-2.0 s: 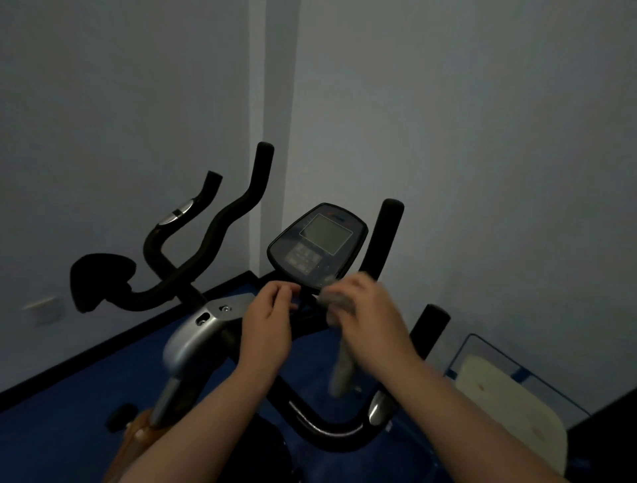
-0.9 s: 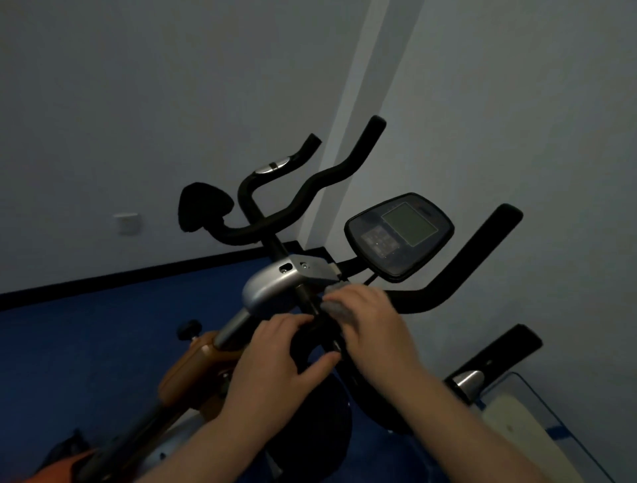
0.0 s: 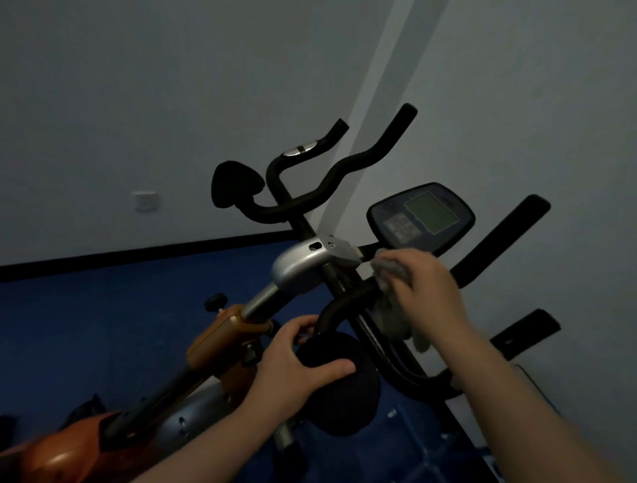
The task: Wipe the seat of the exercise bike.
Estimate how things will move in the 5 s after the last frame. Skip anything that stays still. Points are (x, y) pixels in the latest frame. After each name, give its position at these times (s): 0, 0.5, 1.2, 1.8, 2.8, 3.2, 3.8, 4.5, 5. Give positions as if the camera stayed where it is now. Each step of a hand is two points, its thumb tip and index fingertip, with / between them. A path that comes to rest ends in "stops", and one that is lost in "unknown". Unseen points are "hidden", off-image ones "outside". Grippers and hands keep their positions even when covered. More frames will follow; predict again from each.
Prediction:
gray cleaning cloth: (392, 294) (347, 307) (382, 338) (370, 332) (368, 314) (373, 319) (461, 365) (535, 313) (490, 341)
left hand: (355, 372)/(325, 321) (356, 369)/(326, 321) (339, 324)/(342, 326) (338, 323)/(342, 332) (347, 330)/(351, 324) (349, 333)/(356, 330) (416, 348)/(435, 348) (435, 367)/(418, 369) (435, 363)/(416, 366)
right hand: (389, 274)/(375, 255) (346, 315)/(329, 303) (376, 338)/(383, 329) (365, 341)/(374, 323) (356, 319)/(368, 313) (359, 320)/(370, 315) (425, 387)/(425, 364) (552, 310)/(549, 301) (524, 329)/(508, 325)

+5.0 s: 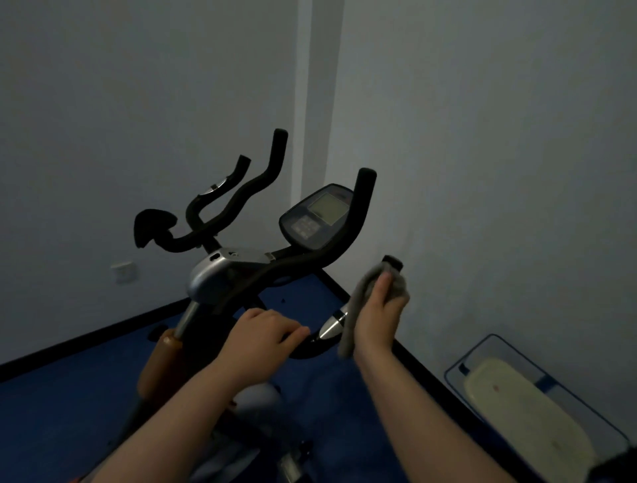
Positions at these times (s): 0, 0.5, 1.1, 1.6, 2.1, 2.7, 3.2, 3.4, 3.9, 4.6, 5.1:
gray cleaning cloth: (368, 297) (384, 279) (358, 297) (302, 321) (258, 301) (278, 321) (283, 341) (264, 315) (272, 327) (300, 341) (297, 336)
left hand: (307, 323)/(306, 333) (307, 323)/(298, 338) (241, 314)/(246, 310) (214, 318)/(211, 319) (191, 312)/(202, 324) (191, 313)/(197, 342) (192, 311)/(195, 341) (192, 312)/(195, 343) (236, 301)/(235, 318) (232, 303)/(225, 325) (232, 305)/(223, 327)
right hand: (385, 277)/(386, 280) (374, 260)/(384, 269) (320, 318)/(346, 284) (253, 327)/(280, 318) (241, 304)/(257, 305) (265, 325)/(291, 322) (257, 316)/(284, 310) (254, 324)/(269, 305) (263, 340)/(272, 313) (303, 340)/(305, 330) (285, 348)/(297, 339)

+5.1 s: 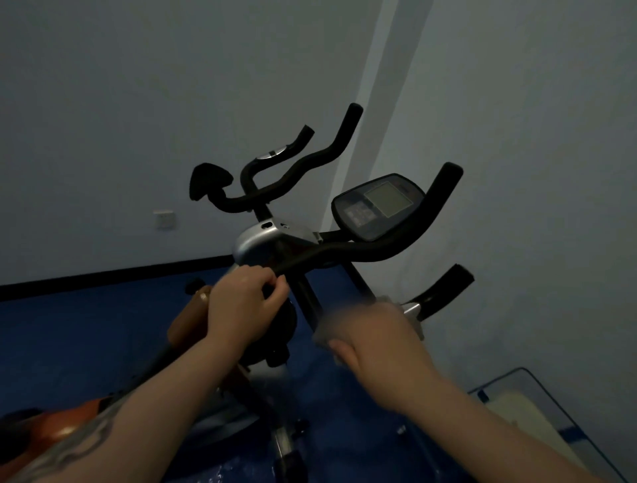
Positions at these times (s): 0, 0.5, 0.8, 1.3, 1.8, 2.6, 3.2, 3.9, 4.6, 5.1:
gray cleaning cloth: (343, 327) (314, 310) (322, 318) (325, 321) (310, 293) (415, 292) (444, 267) (462, 264) (409, 309) (381, 312)
left hand: (281, 279)/(269, 299) (281, 276)/(270, 296) (281, 276)/(271, 296) (282, 277)/(273, 296) (282, 279)/(273, 297) (327, 287)/(311, 307) (321, 285)/(308, 307) (321, 284)/(306, 308) (322, 286)/(308, 309) (301, 290)/(293, 305)
right hand: (332, 337)/(340, 329) (309, 298)/(322, 296) (304, 296)/(320, 297) (304, 297)/(319, 300) (290, 278)/(305, 276) (405, 296)/(412, 300) (454, 254)/(451, 252) (492, 261)/(477, 256) (412, 312)/(443, 304) (359, 316)/(369, 299)

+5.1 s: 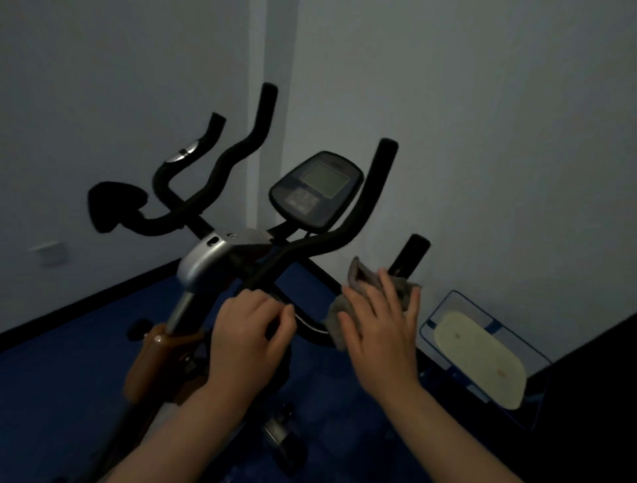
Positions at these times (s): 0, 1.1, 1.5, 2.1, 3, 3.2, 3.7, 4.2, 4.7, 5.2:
gray cleaning cloth: (363, 299) (280, 304) (276, 298) (279, 237) (248, 271) (244, 275) (315, 230) (317, 227) (349, 211) (363, 222)
left hand: (286, 306)/(280, 323) (236, 302)/(238, 320) (212, 303)/(222, 319) (206, 305)/(225, 322) (210, 309)/(220, 335) (210, 309)/(221, 336) (230, 284)/(233, 278) (291, 250)/(287, 230) (289, 252)/(287, 231) (329, 214)/(335, 215)
right hand: (347, 311)/(347, 289) (271, 283)/(281, 291) (270, 284)/(278, 288) (277, 238)/(262, 218) (244, 277)/(236, 272) (246, 286)/(240, 276) (304, 228)/(306, 219) (307, 242)/(299, 226) (345, 218)/(332, 209) (353, 225)/(335, 210)

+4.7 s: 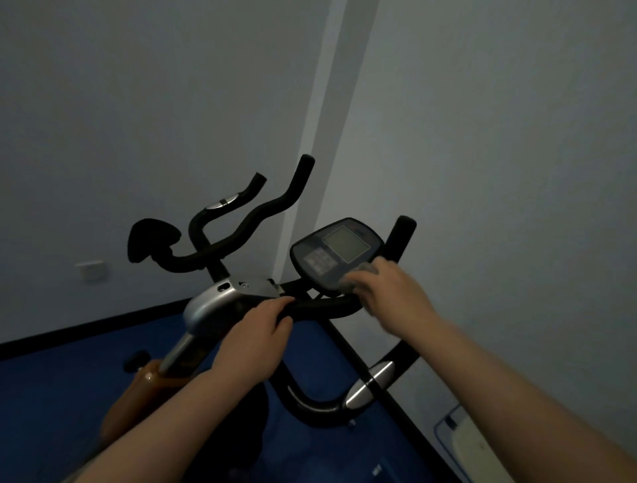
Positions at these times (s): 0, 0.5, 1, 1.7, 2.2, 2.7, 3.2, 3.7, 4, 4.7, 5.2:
gray cleaning cloth: (358, 279) (371, 292) (439, 226) (424, 248) (430, 237) (421, 243) (409, 249) (412, 238) (415, 237) (424, 248) (416, 239)
left hand: (290, 310)/(293, 288) (337, 279)/(344, 281) (373, 225)/(384, 225) (396, 237)/(408, 236) (387, 240)/(397, 239) (385, 240)/(395, 250) (365, 259)/(346, 285) (368, 265)/(352, 293) (360, 267)/(352, 292) (357, 265)/(349, 294) (355, 268)/(349, 298)
right hand: (353, 285)/(343, 273) (360, 294)/(344, 275) (433, 209)/(438, 203) (421, 231)/(420, 240) (441, 215)/(428, 219) (426, 228)/(414, 238) (421, 225)/(407, 242) (425, 216)/(416, 232) (429, 212)/(416, 228) (436, 227)/(426, 240) (423, 221)/(424, 228)

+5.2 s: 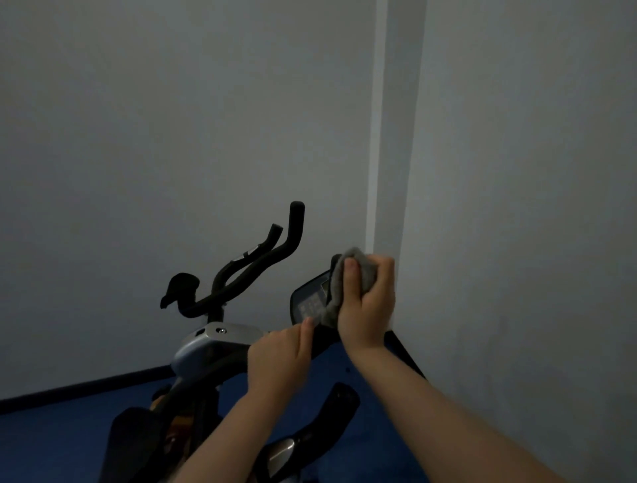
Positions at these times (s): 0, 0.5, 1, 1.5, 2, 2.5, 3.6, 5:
gray cleaning cloth: (346, 282) (341, 312) (346, 314) (357, 294) (367, 364) (335, 395) (339, 389) (383, 321)
left hand: (308, 317)/(299, 352) (303, 327)/(302, 319) (306, 319)/(299, 347) (305, 321)/(297, 349) (297, 358)/(308, 348) (311, 396)/(284, 437) (310, 392)/(293, 436) (281, 310)/(285, 329)
right hand: (354, 259)/(358, 268) (334, 302)/(345, 306) (342, 297)/(348, 305) (370, 258)/(358, 275) (342, 327)/(353, 350) (307, 366)/(328, 379) (316, 358)/(335, 379) (360, 279)/(374, 297)

